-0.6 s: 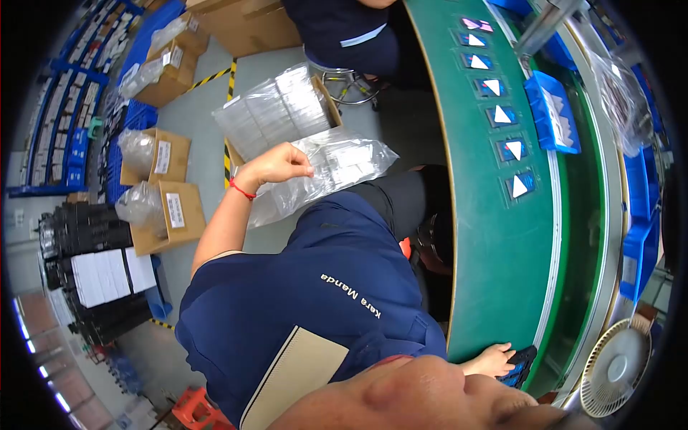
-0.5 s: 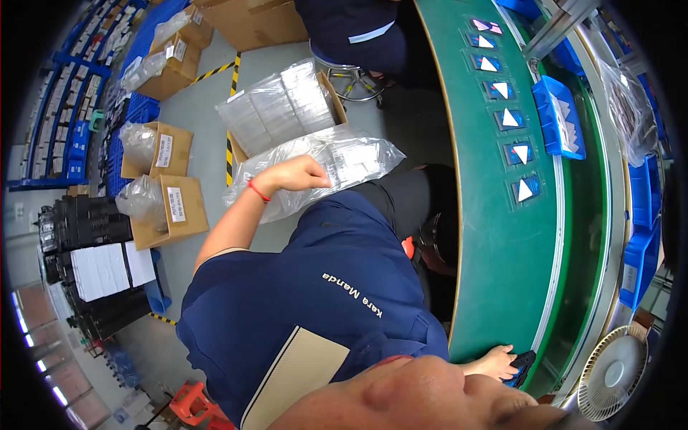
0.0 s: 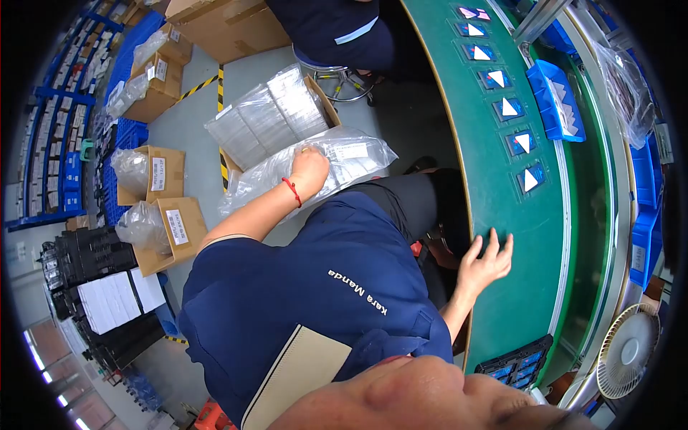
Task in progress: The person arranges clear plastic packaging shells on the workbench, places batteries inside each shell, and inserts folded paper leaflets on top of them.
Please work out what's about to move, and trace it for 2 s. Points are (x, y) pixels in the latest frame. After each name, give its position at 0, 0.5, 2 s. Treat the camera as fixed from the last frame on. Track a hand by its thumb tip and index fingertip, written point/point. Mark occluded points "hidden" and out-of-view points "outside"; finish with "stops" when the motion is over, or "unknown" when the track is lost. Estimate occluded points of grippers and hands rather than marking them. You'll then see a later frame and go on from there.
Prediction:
clear plastic bag of packaging shells: (323, 167) (305, 181) (293, 181)
left hand: (316, 165)/(313, 162) (294, 181)/(301, 166) (231, 208)/(240, 206)
right hand: (482, 239)/(497, 232) (428, 215)/(432, 205) (293, 193)/(290, 173)

